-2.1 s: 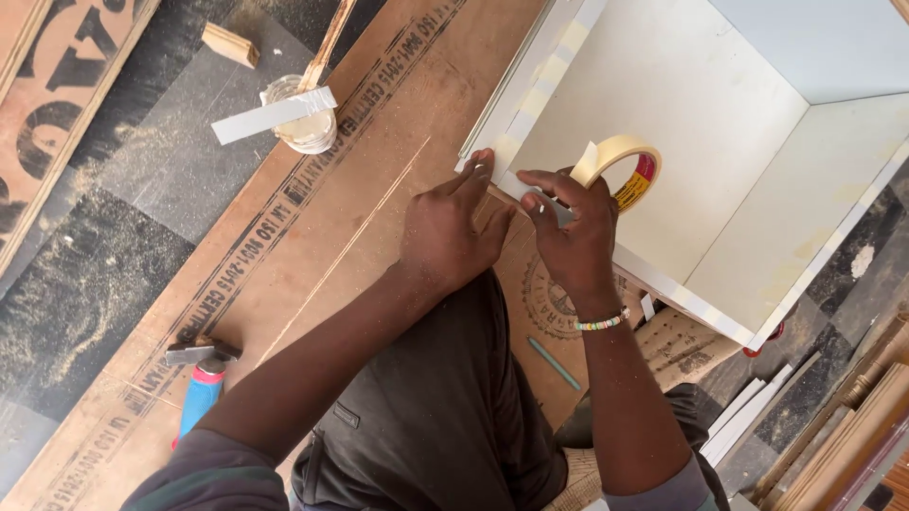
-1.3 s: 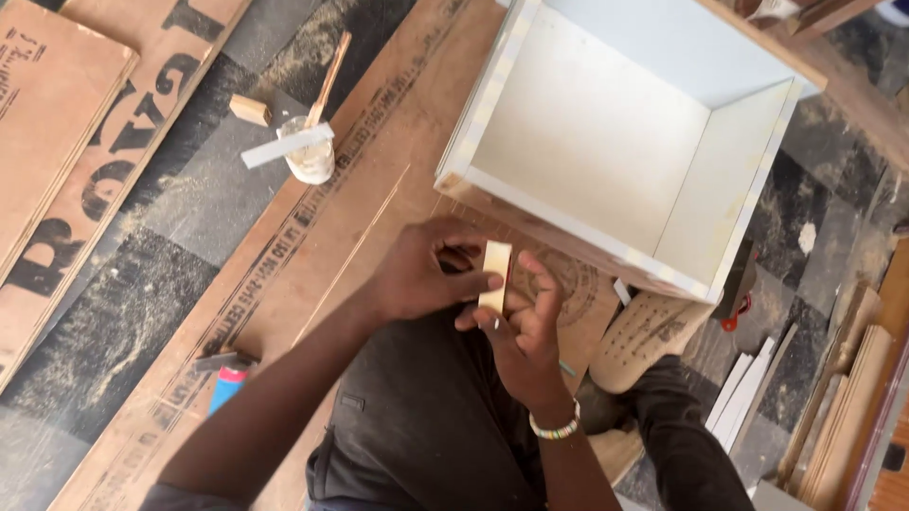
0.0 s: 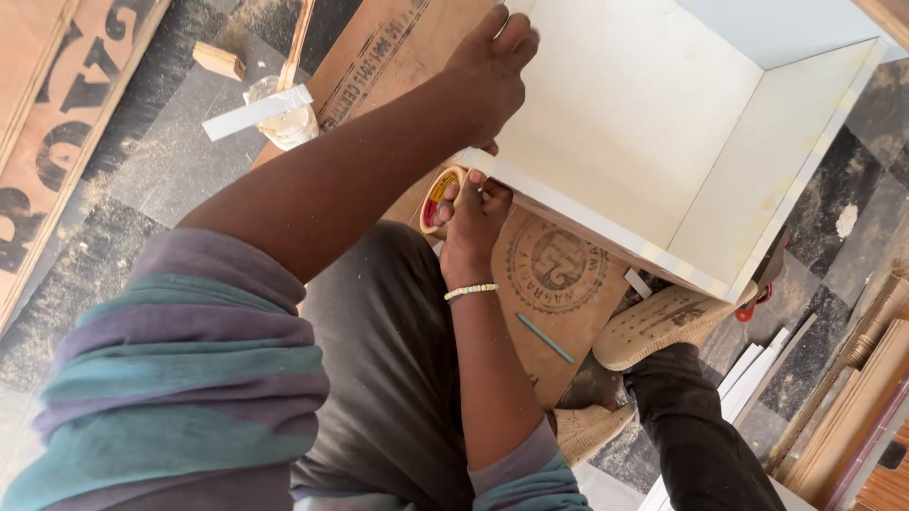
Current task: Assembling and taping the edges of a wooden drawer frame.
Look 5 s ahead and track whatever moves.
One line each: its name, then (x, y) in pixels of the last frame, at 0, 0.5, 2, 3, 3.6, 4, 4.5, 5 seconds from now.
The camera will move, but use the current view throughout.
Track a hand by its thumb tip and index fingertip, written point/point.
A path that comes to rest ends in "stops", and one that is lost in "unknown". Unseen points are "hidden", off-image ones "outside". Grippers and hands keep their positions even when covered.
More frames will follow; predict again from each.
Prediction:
roll of masking tape: (445, 202) (440, 211) (459, 324) (539, 183) (551, 172) (560, 165) (574, 341) (587, 410)
left hand: (480, 140)/(486, 90) (476, 165)/(476, 147) (452, 308)/(445, 280) (435, 113)/(430, 127) (458, 121)/(440, 132) (464, 130)/(427, 116) (489, 152)/(433, 113) (473, 186)/(473, 145)
right hand: (473, 162)/(467, 178) (465, 178)/(470, 182) (453, 339)/(537, 256) (493, 153)/(521, 151) (502, 155)/(511, 150) (469, 150)/(483, 140) (572, 343)/(590, 332) (574, 406)/(590, 405)

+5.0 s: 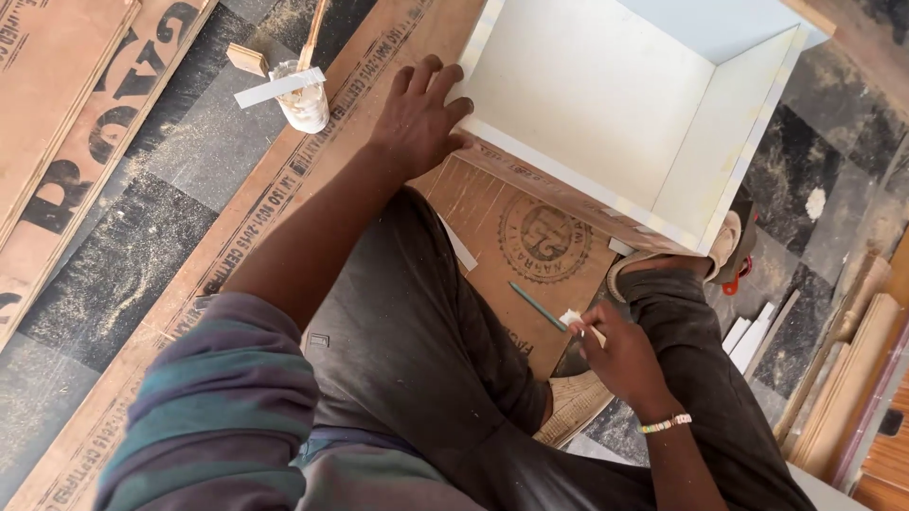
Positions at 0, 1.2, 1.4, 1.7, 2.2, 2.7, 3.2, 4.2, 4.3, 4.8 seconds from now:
roll of masking tape: (584, 331) (516, 233) (503, 213) (567, 196) (496, 177) (459, 183) (462, 178) (531, 259) (524, 254) (536, 243)
left hand: (467, 141)/(464, 106) (472, 140)/(471, 114) (471, 140)/(478, 107) (453, 121)/(461, 119) (508, 141)/(495, 130) (506, 126)/(490, 110) (517, 138)/(490, 129) (492, 154)/(509, 129) (517, 170)/(536, 135) (545, 145)/(540, 140)
right hand: (571, 326)/(587, 328) (506, 235)/(565, 202) (497, 215)/(555, 182) (532, 197)/(589, 160) (498, 165)/(552, 135) (487, 156)/(485, 163) (486, 154)/(487, 159) (538, 239)/(545, 236) (530, 240)/(549, 228) (540, 228)/(571, 208)

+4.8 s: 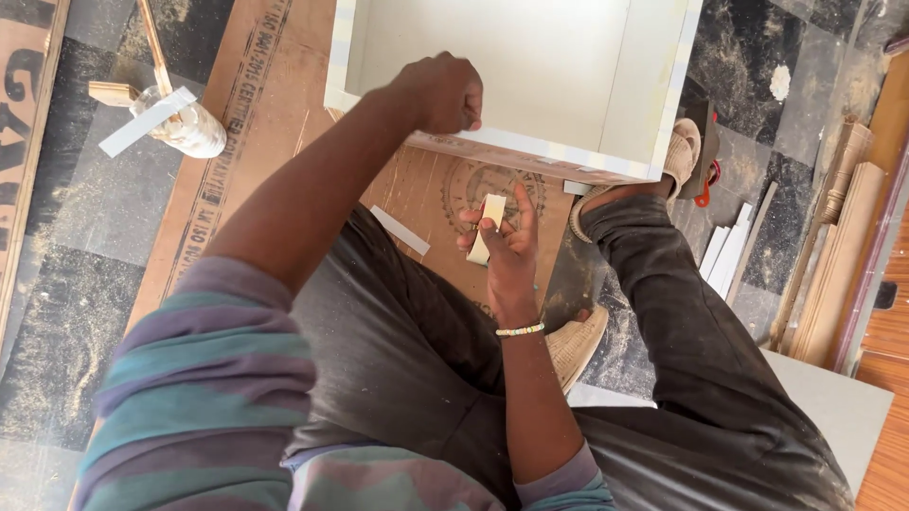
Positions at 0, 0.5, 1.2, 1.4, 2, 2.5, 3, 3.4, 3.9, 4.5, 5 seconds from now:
roll of masking tape: (487, 231) (484, 178) (450, 133) (443, 133) (443, 157) (445, 169) (497, 191) (500, 176) (479, 169) (502, 178) (503, 198)
left hand: (472, 126)/(465, 122) (499, 110)/(480, 109) (492, 92)/(471, 86) (484, 109)/(462, 102) (480, 143)/(470, 118) (458, 152)/(459, 118) (493, 143)/(488, 109) (519, 114)/(498, 110) (510, 117)/(487, 92) (514, 162)/(510, 134) (513, 148)/(512, 121)
right hand: (484, 218)/(515, 184) (481, 177)/(525, 145) (482, 137)/(481, 139) (472, 137)/(470, 147) (466, 144)/(461, 147) (453, 156)/(461, 153) (494, 183)/(566, 149) (521, 156)/(536, 140) (498, 153)/(496, 158) (509, 149)/(501, 160) (507, 157)/(513, 154)

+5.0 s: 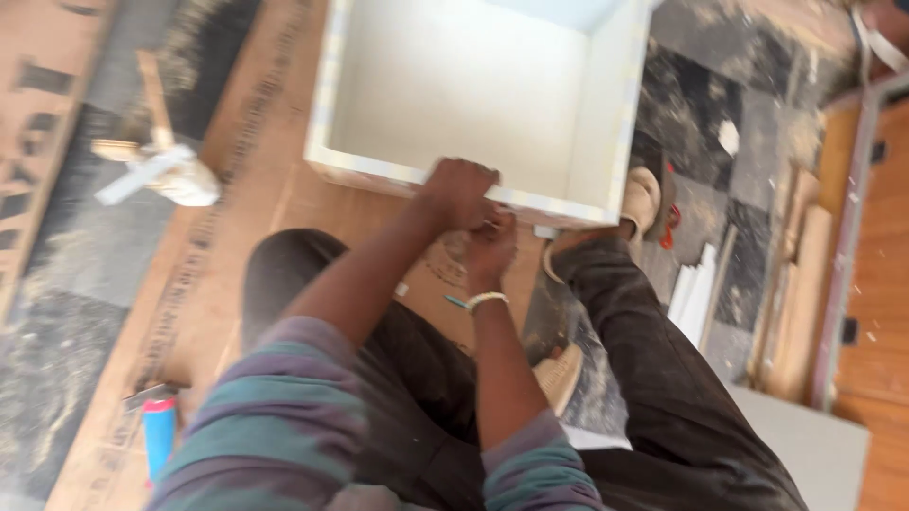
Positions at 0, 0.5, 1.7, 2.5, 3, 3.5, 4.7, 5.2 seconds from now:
white wooden drawer: (480, 78) (480, 78) (439, 76) (456, 78) (424, 105) hidden (429, 116) (429, 130)
roll of masking tape: (474, 259) (475, 275) (469, 259) (469, 259) (469, 259) (475, 326) (391, 223) (433, 220)
left hand: (488, 211)/(487, 188) (478, 209)/(483, 185) (391, 195)/(346, 197) unknown
right hand: (484, 219)/(490, 216) (477, 260)/(487, 251) (614, 66)/outside (582, 195)/(616, 178) (450, 310)/(483, 284) (493, 360)/(484, 335) (425, 248)/(441, 234) (465, 238)/(478, 227)

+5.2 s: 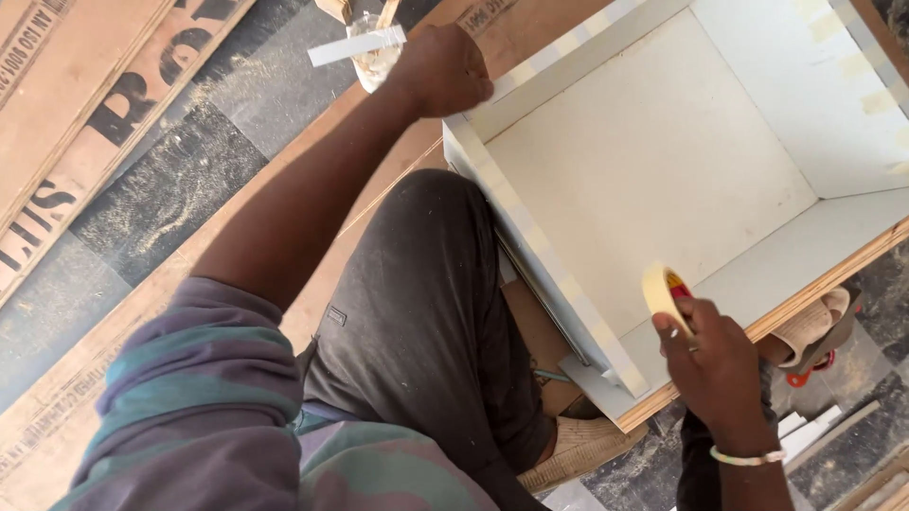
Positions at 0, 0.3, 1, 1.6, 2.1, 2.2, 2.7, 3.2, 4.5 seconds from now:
roll of masking tape: (669, 302) (542, 228) (513, 134) (495, 131) (501, 136) (501, 141) (568, 146) (602, 269) (628, 247)
left hand: (477, 83)/(475, 79) (492, 182)/(493, 148) (505, 43)/(477, 49) (501, 71)/(477, 86) (519, 97)/(493, 88) (509, 99)/(491, 87) (505, 104)/(491, 70) (466, 120)/(472, 110) (463, 117)/(464, 117)
right hand: (654, 316)/(669, 309) (569, 277)/(561, 248) (527, 94)/(535, 84) (503, 93)/(508, 108) (506, 106)/(504, 117) (510, 110)/(504, 114) (567, 149)/(565, 141) (600, 259)/(605, 266) (613, 256)/(631, 238)

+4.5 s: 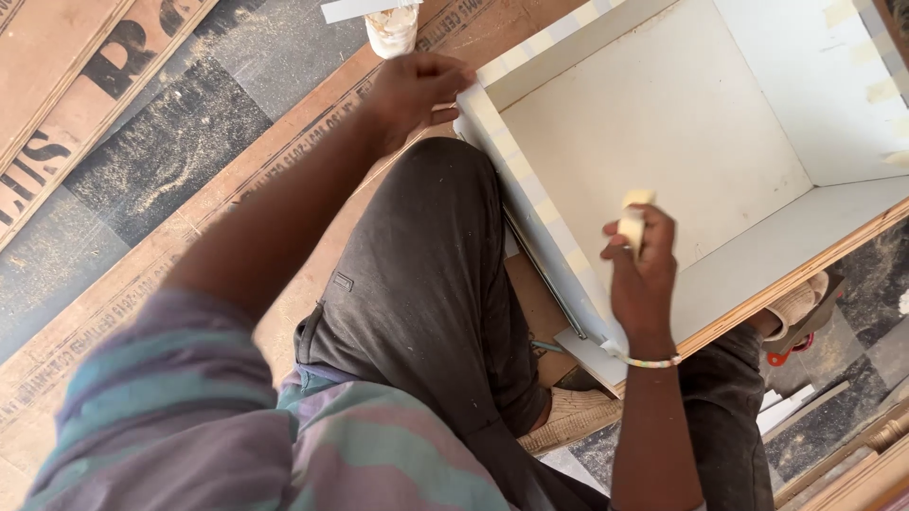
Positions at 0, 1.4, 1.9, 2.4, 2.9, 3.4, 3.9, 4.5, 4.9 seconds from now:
white wooden drawer: (682, 153) (706, 134) (722, 124) (737, 135) stops
roll of masking tape: (633, 223) (725, 335) (802, 301) (556, 230) (541, 158) (495, 152) (492, 156) (497, 163) (506, 159)
left hand: (460, 79)/(460, 79) (502, 118)/(492, 64) (520, 142)/(524, 82) (511, 174)/(513, 130) (593, 93)/(584, 83) (585, 85)/(582, 72) unknown
right hand: (614, 232)/(632, 214) (634, 324)/(643, 288) (700, 301)/(706, 276) (540, 251)/(628, 193) (556, 141)/(569, 134) (532, 126)/(526, 133) (533, 128)/(526, 138) (536, 130)/(518, 145) (544, 127)/(523, 145)

